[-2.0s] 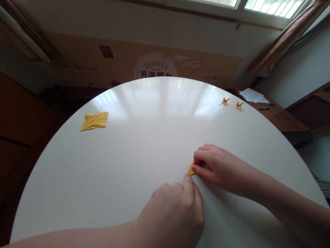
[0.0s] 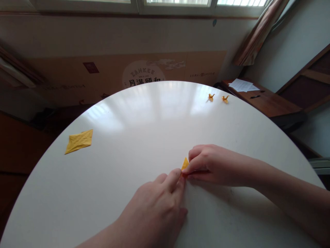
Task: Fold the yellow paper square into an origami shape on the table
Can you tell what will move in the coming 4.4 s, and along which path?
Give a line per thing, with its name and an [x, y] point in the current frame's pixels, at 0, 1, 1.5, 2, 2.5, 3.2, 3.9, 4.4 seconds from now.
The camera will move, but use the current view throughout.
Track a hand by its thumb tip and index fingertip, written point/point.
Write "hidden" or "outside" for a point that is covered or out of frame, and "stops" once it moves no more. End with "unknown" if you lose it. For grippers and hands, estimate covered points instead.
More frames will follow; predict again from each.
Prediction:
folded yellow paper triangle: [186, 166] [188, 169] [185, 167] [187, 169] [186, 163] [187, 171] stops
left hand: [177, 207]/[185, 183] [181, 206]/[188, 189] [184, 211]/[188, 185] [183, 213]/[188, 187] [192, 210]/[192, 175] [189, 209]/[190, 185] [190, 214]/[189, 188] [190, 212]/[187, 189]
right hand: [191, 177]/[185, 180] [195, 152]/[190, 154] [191, 170]/[187, 169] [198, 166]/[189, 167] [198, 157]/[195, 161] [192, 166]/[191, 169] [195, 170]/[196, 180] [208, 173]/[213, 186]

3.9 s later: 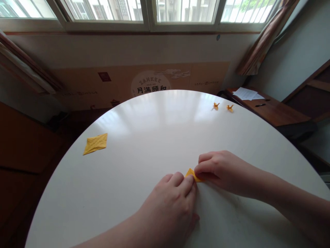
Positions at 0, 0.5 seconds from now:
right hand: [203, 174]/[203, 184] [214, 178]/[220, 190]

